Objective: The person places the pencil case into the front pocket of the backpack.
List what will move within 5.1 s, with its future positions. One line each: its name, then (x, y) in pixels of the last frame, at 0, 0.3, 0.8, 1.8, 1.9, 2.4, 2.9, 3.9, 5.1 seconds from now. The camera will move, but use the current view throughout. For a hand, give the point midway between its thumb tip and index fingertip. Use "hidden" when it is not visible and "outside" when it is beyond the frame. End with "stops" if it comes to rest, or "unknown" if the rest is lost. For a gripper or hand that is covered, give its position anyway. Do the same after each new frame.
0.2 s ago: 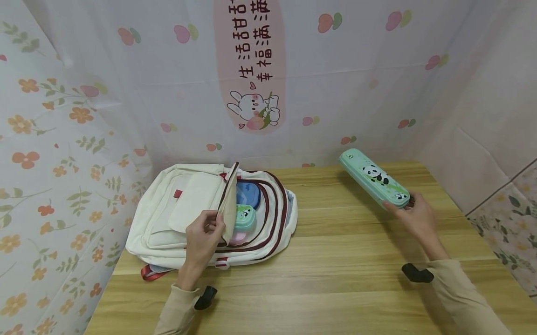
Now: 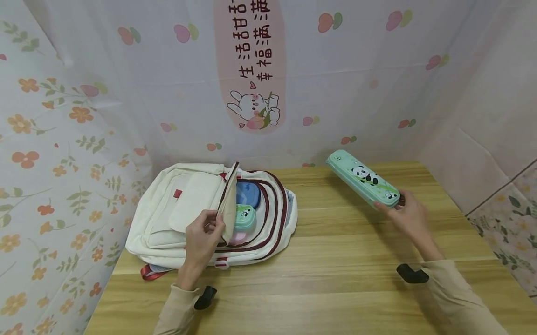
mint green panda pencil case: (363, 179) (347, 180) (320, 184) (276, 194) (273, 193) (264, 189) (257, 189) (248, 191) (248, 192)
left hand: (223, 217) (224, 218) (223, 217) (217, 206) (217, 205) (217, 203) (215, 204) (219, 203) (234, 205)
right hand: (390, 197) (376, 196) (348, 198) (307, 197) (306, 195) (298, 188) (292, 189) (272, 192) (268, 189)

